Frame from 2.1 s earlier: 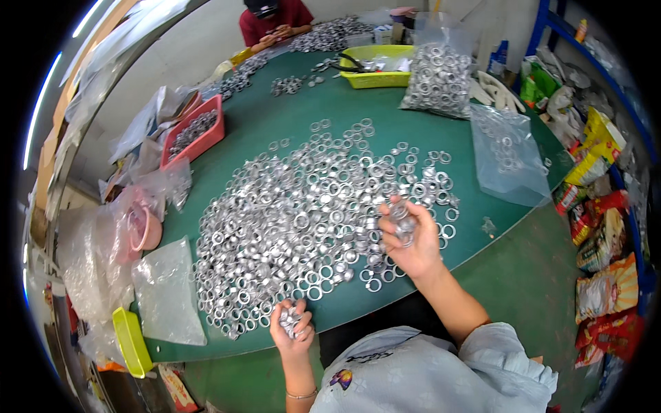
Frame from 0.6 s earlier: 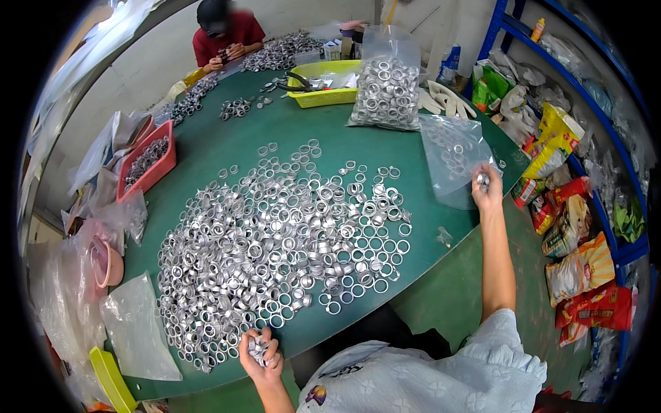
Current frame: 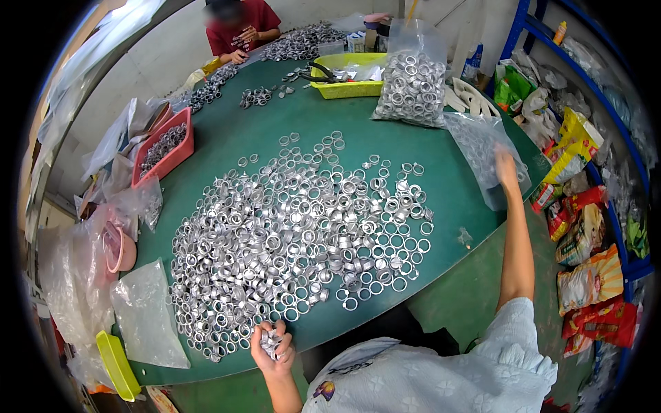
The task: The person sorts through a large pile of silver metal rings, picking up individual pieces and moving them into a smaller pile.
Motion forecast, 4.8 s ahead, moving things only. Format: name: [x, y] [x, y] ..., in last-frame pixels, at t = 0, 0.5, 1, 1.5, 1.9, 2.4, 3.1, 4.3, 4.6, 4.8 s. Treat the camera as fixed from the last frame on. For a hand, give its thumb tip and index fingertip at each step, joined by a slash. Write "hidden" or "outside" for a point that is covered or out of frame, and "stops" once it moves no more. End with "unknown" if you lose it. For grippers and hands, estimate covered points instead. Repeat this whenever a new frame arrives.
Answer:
handful of silver rings: [499, 159] [485, 157] stops
handful of silver rings: [272, 343] [321, 343] [332, 350] [333, 354] [334, 350] [332, 347] [345, 328] stops
silver metal ring: hidden hidden hidden hidden hidden hidden [352, 316] [372, 276] [374, 285] [377, 285]
left hand: [253, 327]/[265, 328] [309, 324]/[322, 323] [320, 332]/[336, 337] [325, 335]/[339, 339] [325, 331]/[341, 332] [323, 329]/[337, 329] [332, 308]/[352, 300] [339, 317]/[349, 308] stops
right hand: [497, 148]/[495, 147] [374, 270]/[356, 240] [348, 269]/[336, 249] [367, 198]/[366, 189] [369, 301]/[356, 279] [387, 241]/[386, 228] [361, 315]/[355, 306] [377, 287]/[363, 263] [384, 300]/[364, 273] [391, 299]/[369, 275]

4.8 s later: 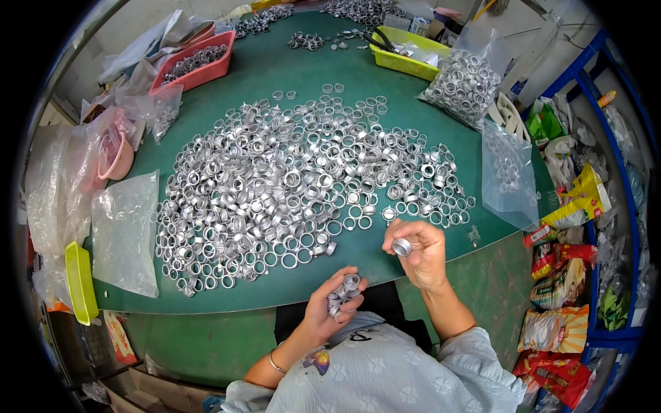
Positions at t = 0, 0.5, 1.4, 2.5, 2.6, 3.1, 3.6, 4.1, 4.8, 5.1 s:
handful of silver rings: [343, 294] [344, 294] [344, 295] [361, 261] [361, 261] [363, 260] [360, 262] [361, 264] [361, 263] [359, 254]
left hand: [339, 276]/[353, 269] [339, 277]/[354, 269] [338, 277]/[353, 271] [368, 245]/[382, 249] [368, 245]/[381, 251] [371, 249]/[384, 256] [370, 249]/[385, 257] [372, 249]/[386, 253] [376, 248]/[390, 253] [359, 224]/[386, 239]
right hand: [415, 264]/[394, 235] [425, 246]/[397, 229] [414, 222]/[405, 233] [418, 178]/[418, 173] [418, 158]/[420, 154] [415, 147]/[411, 141] [406, 145]/[401, 144] [391, 147]/[389, 145] [353, 120]/[354, 117] [354, 119]/[358, 118]

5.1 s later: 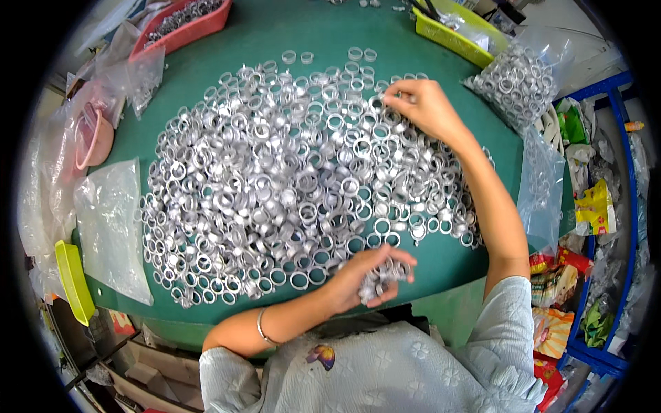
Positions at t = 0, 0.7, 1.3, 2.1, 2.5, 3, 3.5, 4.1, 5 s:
handful of silver rings: [381, 280] [380, 278] [380, 283] [379, 273] [381, 278] [379, 276] [374, 267] [368, 258] [529, 5]
silver metal ring: hidden [445, 231] [442, 229] [437, 226] [438, 222] [439, 215] [439, 208] [477, 230] [505, 249]
silver metal ring: hidden hidden [380, 87] [402, 249] hidden hidden hidden hidden hidden
silver metal ring: hidden hidden hidden hidden [366, 83] [388, 129] [404, 223] hidden hidden
left hand: [385, 245]/[413, 264] [392, 254]/[407, 259] [392, 254]/[407, 270] [380, 245]/[411, 253] [388, 255]/[413, 261] [385, 252]/[412, 257] [367, 234]/[404, 246] [352, 232]/[386, 233] outside
right hand: [388, 100]/[391, 99] [415, 240]/[410, 235] [383, 91]/[387, 86] [415, 258]/[403, 246] [379, 90]/[379, 83] [400, 123]/[396, 129] [412, 221]/[406, 219] [401, 266]/[398, 256] [502, 231]/[505, 228]

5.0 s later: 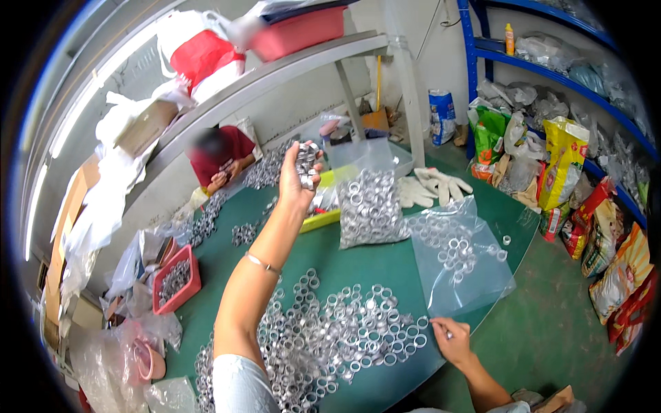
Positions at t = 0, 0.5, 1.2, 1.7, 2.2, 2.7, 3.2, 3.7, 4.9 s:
silver metal ring: hidden hidden hidden hidden [290, 285] [280, 352] hidden hidden hidden
left hand: [297, 144]/[310, 143] [367, 141]/[364, 146] [314, 159]/[319, 151] [333, 385]/[330, 374] [344, 400]/[343, 389] [324, 392]/[314, 375] [323, 391]/[321, 381] outside outside
right hand: [435, 325]/[435, 322] [433, 329]/[433, 324] [442, 317]/[441, 316] [374, 318]/[367, 314] [291, 289]/[289, 280] [280, 353]/[276, 351] [296, 321]/[288, 318] [301, 312]/[296, 310] [303, 369]/[300, 363]

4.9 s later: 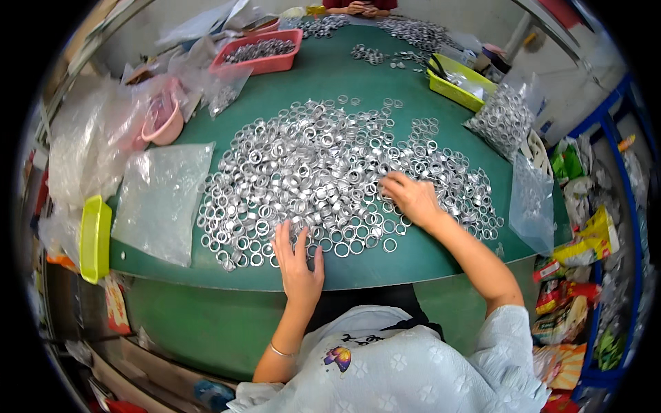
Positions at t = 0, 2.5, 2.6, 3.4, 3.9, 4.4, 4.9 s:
silver metal ring: hidden hidden hidden [349, 138] [337, 178] stops
right hand: [386, 191]/[387, 184] [382, 203]/[378, 199] [377, 177]/[375, 170] [351, 143]/[350, 135] [344, 180]/[341, 177] [342, 181]/[334, 174] [347, 177]/[343, 174]

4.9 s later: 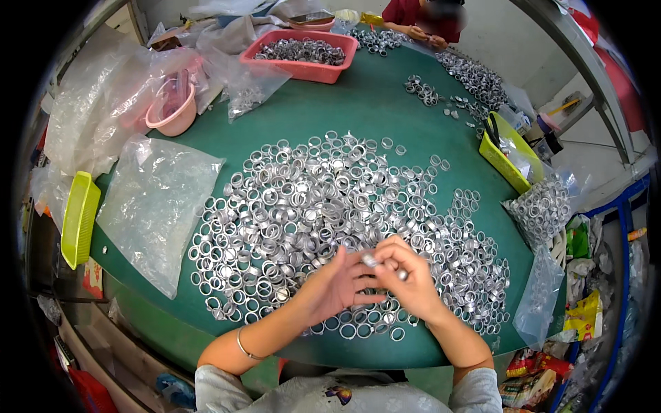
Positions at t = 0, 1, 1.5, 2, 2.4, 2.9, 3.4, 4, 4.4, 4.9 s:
silver metal ring: [402, 275] [384, 257] [382, 263] [373, 278] [368, 285] hidden hidden [347, 286] stops
silver metal ring: [370, 261] [379, 284] [362, 271] [365, 278] [359, 284] hidden hidden [343, 288] stops
silver metal ring: hidden hidden hidden hidden hidden [392, 175] [376, 203] [366, 261] [368, 266] [365, 276]
left hand: [344, 246]/[377, 250] [374, 293]/[379, 268] [351, 275]/[369, 268] [353, 280]/[368, 270] [360, 255]/[380, 263] [365, 284]/[377, 286] [361, 276]/[375, 266] [347, 256]/[369, 272] [347, 253]/[374, 281] [354, 263]/[371, 277]
right hand: [379, 266]/[375, 260] [397, 255]/[391, 260] [385, 267]/[383, 247] [368, 295]/[364, 267] [369, 293]/[364, 270] [392, 182]/[393, 168] [383, 196]/[375, 192] [370, 248]/[359, 251] [366, 253]/[361, 259] [370, 176]/[372, 162]

